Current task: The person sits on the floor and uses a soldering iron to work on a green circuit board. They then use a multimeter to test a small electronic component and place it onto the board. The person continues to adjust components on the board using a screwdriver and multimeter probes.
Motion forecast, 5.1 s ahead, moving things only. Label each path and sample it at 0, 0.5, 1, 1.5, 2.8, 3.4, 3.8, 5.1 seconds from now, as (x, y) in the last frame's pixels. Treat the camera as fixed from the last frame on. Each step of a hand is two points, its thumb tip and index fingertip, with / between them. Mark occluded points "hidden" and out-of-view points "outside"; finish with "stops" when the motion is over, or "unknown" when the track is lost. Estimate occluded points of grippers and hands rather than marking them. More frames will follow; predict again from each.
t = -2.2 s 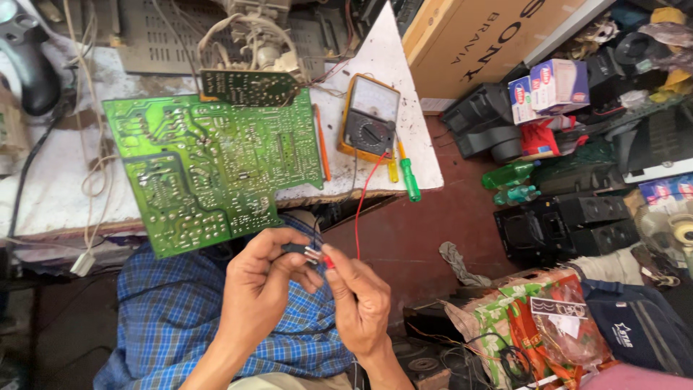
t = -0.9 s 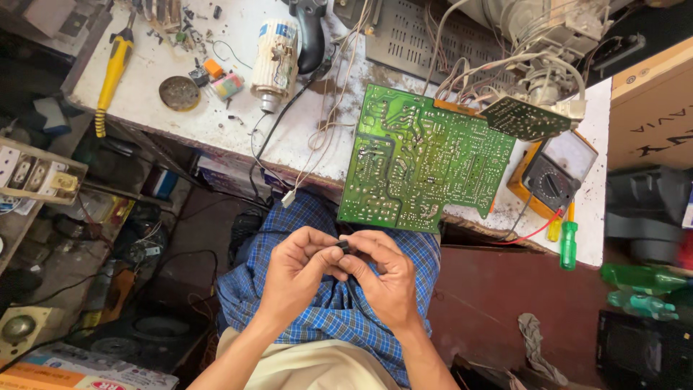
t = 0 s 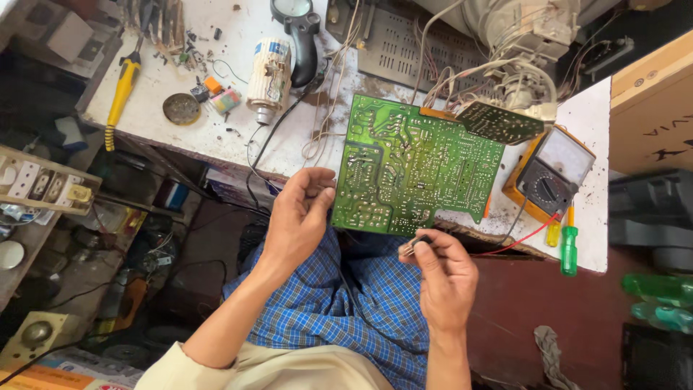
large green and brown circuit board: (414, 166) (422, 169) (422, 170) (395, 180) (395, 193) (381, 177) (379, 176) (369, 177)
small black three-legged transistor: (415, 246) hidden hidden hidden (486, 272) (454, 252) (430, 238) (415, 237)
left hand: (332, 189)/(335, 173) (342, 157)/(356, 137) (351, 157)/(362, 129) (348, 170)/(350, 127) (426, 295)/(432, 275) (373, 273)/(385, 244) (367, 274)/(379, 243) (359, 276)/(370, 244)
right hand: (423, 246)/(421, 232) (515, 214)/(514, 204) (502, 197)/(501, 195) (484, 217)/(480, 213) (501, 277)/(512, 265) (466, 265)/(468, 251) (441, 244)/(436, 230) (426, 244)/(425, 235)

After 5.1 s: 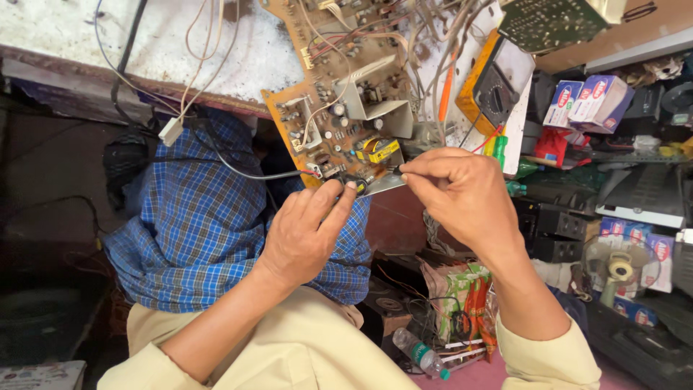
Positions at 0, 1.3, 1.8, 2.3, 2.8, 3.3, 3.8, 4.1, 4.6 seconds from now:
large green and brown circuit board: (341, 95) (339, 91) (331, 86) (325, 85) stops
small black three-legged transistor: (397, 170) (400, 181) (380, 173) (375, 169) (375, 166) (374, 165) stops
left hand: (335, 220)/(349, 184) (336, 215)/(345, 191) (323, 218)/(340, 191) (319, 223)/(336, 189) (316, 222)/(332, 186) (316, 221)/(332, 185) (316, 218)/(332, 184) stops
right hand: (412, 178)/(408, 168) (409, 189)/(409, 179) (390, 174)/(387, 172) (387, 171)/(383, 165) (384, 171)/(383, 163) (382, 170)/(382, 164) (383, 170)/(383, 161) stops

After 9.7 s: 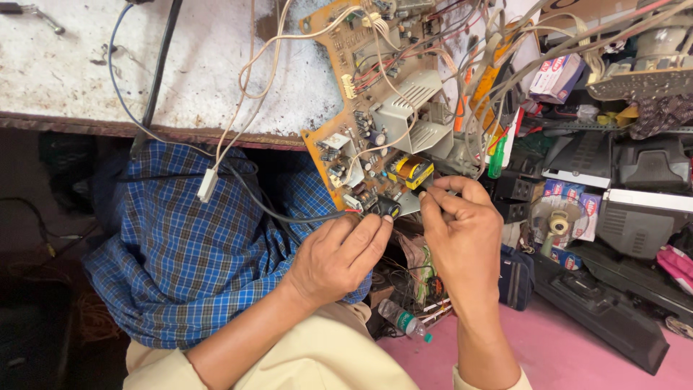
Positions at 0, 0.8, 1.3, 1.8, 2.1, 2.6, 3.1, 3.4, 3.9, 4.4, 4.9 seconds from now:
large green and brown circuit board: (375, 110) (357, 114) (360, 114) (360, 114) (359, 112) (359, 112) (361, 113) (362, 112) (382, 123) (425, 156) (430, 151)
small black three-legged transistor: (420, 191) (416, 201) (410, 201) (411, 201) (411, 200) (411, 201) (411, 202) (411, 197) (429, 215) hidden hidden
left hand: (370, 246)/(386, 218) (358, 241)/(374, 225) (358, 238)/(373, 225) (358, 237)/(373, 225) (358, 237)/(373, 224) (358, 239)/(374, 225) (360, 239)/(375, 225) (360, 244)/(377, 225) (375, 254)/(396, 224) (424, 237)/(447, 210) (430, 222)/(445, 212)
right hand: (427, 196)/(426, 186) (413, 208)/(417, 194) (406, 209)/(409, 198) (407, 210)/(412, 196) (409, 210)/(411, 196) (409, 210)/(410, 194) (410, 209)/(409, 194) (410, 205)/(413, 193) (460, 229)/(465, 212) (453, 236)/(457, 224) (434, 216)/(436, 203)

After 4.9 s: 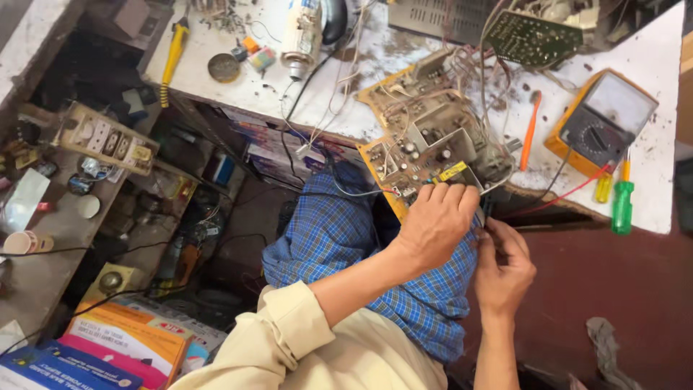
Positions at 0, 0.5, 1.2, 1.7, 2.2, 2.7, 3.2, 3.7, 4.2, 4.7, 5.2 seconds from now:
large green and brown circuit board: (433, 135) (506, 130) (424, 108) (435, 94) (472, 122) (451, 137) (415, 100) (405, 104) (407, 107) (427, 124) (429, 122)
left hand: (456, 215)/(466, 200) (452, 195)/(470, 141) (364, 110)/(372, 94) (408, 123)/(400, 90) (439, 193)/(432, 124) (454, 220)/(469, 194) (436, 178)/(443, 154) (429, 173)/(428, 173) (418, 192)/(427, 166) (423, 187)/(437, 175) (426, 184)/(436, 173)
right hand: (489, 233)/(490, 219) (514, 224)/(513, 203) (474, 164)/(482, 155) (432, 104)/(438, 88) (499, 178)/(503, 177) (489, 214)/(486, 210) (308, 131)/(311, 119) (254, 70)/(265, 77) (416, 176)/(421, 173) (441, 194)/(445, 188) (438, 186)/(442, 183)

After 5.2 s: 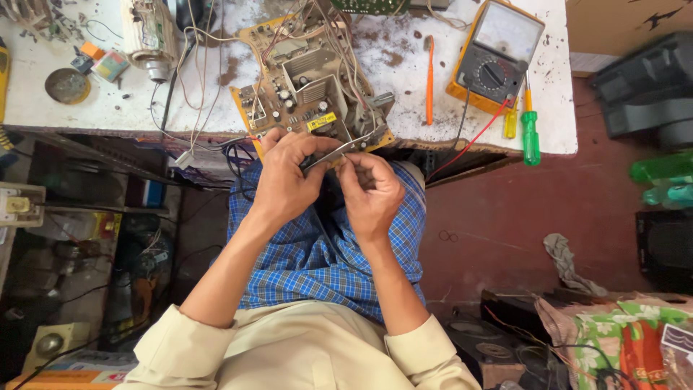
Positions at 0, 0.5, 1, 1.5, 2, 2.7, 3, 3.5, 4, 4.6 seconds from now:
large green and brown circuit board: (311, 95) (301, 87) (295, 74) (291, 63) (295, 69) (292, 66) (312, 71) (312, 79) (303, 81) (295, 75)
left hand: (328, 162)/(335, 148) (327, 159)/(332, 144) (316, 153)/(328, 136) (310, 133)/(314, 108) (311, 134)/(314, 101) (313, 136)/(316, 109) (318, 148)/(325, 130) (110, 108)/(101, 92) (103, 94)/(101, 98) (114, 82)/(110, 83)
right hand: (344, 160)/(347, 156) (345, 157)/(347, 155) (348, 150)/(349, 150) (360, 157)/(361, 152) (366, 157)/(364, 150) (367, 163)/(366, 161) (362, 141)/(375, 129) (357, 140)/(364, 133) (350, 144)/(352, 129) (347, 139)/(350, 124)

